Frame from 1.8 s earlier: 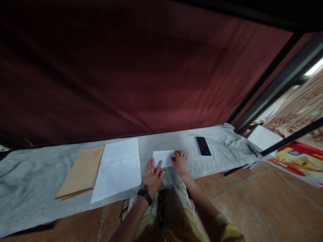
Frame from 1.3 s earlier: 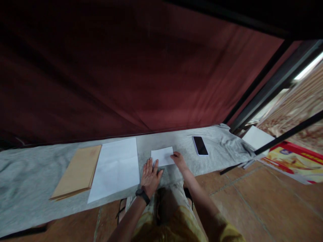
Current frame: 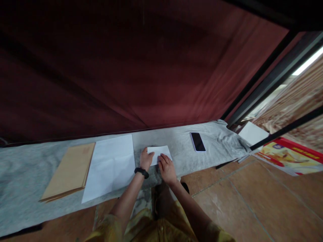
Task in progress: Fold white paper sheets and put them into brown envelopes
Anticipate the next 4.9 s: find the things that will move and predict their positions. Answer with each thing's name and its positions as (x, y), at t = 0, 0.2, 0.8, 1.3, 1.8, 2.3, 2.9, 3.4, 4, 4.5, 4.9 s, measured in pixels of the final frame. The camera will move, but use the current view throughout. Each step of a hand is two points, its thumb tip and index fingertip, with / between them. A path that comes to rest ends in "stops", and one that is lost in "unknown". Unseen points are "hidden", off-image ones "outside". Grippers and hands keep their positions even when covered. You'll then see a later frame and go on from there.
right hand: (161, 163)/(158, 157) (160, 164)/(158, 158) (162, 160)/(160, 156) (167, 164)/(166, 156) (181, 170)/(178, 165) (174, 176)/(173, 176) (204, 195)/(199, 193) (171, 166)/(167, 159) (161, 158)/(163, 150) (165, 158)/(166, 150) (177, 158)/(176, 151)

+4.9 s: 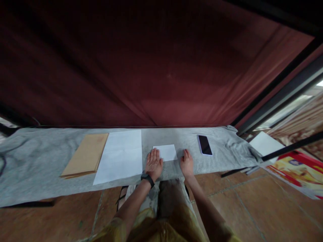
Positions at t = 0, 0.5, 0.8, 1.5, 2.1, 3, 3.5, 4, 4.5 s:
brown envelope: (87, 154) (87, 154) (87, 154) (87, 154) (87, 154) (88, 153) (91, 155) (94, 158) (97, 160)
left hand: (160, 160)/(158, 151) (160, 160)/(158, 151) (159, 161)/(156, 152) (161, 158)/(160, 149) (157, 159)/(154, 150) (84, 163)/(70, 162) unknown
right hand: (183, 157)/(182, 150) (163, 155)/(162, 149) (163, 156)/(164, 148) stops

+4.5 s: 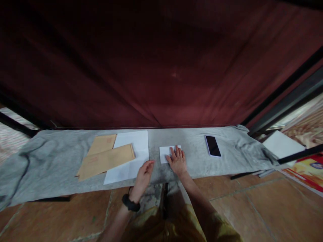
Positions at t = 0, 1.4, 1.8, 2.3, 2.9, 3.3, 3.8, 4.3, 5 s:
left hand: (152, 164)/(155, 163) (167, 159)/(165, 149) (168, 161)/(164, 152) (168, 162)/(163, 153) (170, 171)/(165, 160) (133, 163)/(127, 146) (126, 168)/(126, 148) (170, 174)/(169, 162) (170, 175)/(167, 163)
right hand: (168, 157)/(172, 148) (171, 157)/(172, 149) (179, 157)/(183, 149) (190, 164)/(193, 156) (174, 160)/(173, 152) (169, 161)/(174, 151) (170, 161)/(175, 152) (172, 159)/(174, 151) (164, 157)/(160, 152)

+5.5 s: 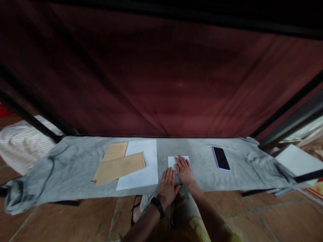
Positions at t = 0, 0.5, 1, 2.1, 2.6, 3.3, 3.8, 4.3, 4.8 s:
brown envelope: (121, 167) (121, 167) (121, 167) (121, 167) (122, 166) (121, 166) (134, 167) (145, 169) (147, 169)
left hand: (178, 186)/(176, 171) (180, 187)/(175, 172) (180, 190)/(174, 173) (178, 188)/(173, 174) (146, 169)/(138, 154) (136, 176)/(137, 153) (148, 178)/(148, 154) (158, 181)/(161, 157) (161, 182)/(163, 158)
right hand: (177, 166)/(176, 159) (179, 168)/(180, 159) (183, 170)/(183, 161) (183, 168)/(183, 160) (182, 169)/(183, 160) (182, 169)/(183, 160) (183, 168)/(183, 160) (165, 170)/(165, 162) (166, 166)/(161, 167)

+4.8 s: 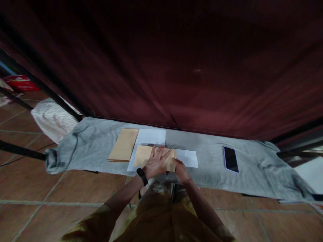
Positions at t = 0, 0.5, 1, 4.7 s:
right hand: (173, 159)/(168, 158) (171, 162)/(168, 164) (169, 165)/(168, 166) (174, 161)/(177, 158)

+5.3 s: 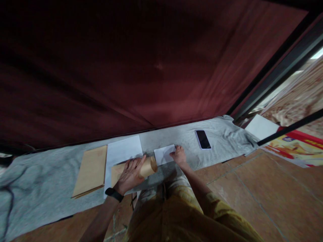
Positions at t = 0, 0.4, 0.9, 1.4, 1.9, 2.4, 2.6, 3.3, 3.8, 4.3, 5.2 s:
folded white paper: (166, 155) (168, 154) (168, 158) (165, 163) (159, 162) (156, 160) (157, 160) (159, 159) (160, 159) hidden hidden
brown envelope: (134, 171) (134, 171) (133, 171) (135, 171) (136, 170) (139, 170) (139, 169) (141, 168) (142, 169) (151, 146) (162, 146)
left hand: (142, 176)/(145, 156) (142, 176)/(144, 156) (142, 176)/(143, 155) (144, 177)/(146, 156) (144, 176)/(146, 155) (148, 176)/(149, 156) (148, 176)/(150, 156) (149, 175)/(151, 156) (149, 175)/(152, 155) (153, 165)/(149, 150) (163, 160)/(160, 161)
right hand: (172, 155)/(175, 149) (175, 154)/(174, 152) (177, 159)/(175, 158) (172, 162)/(172, 164) (167, 159)/(166, 159) (159, 165)/(156, 165) (160, 165)/(156, 164) (159, 166)/(159, 167) (160, 165)/(160, 168) (165, 155)/(164, 157) unknown

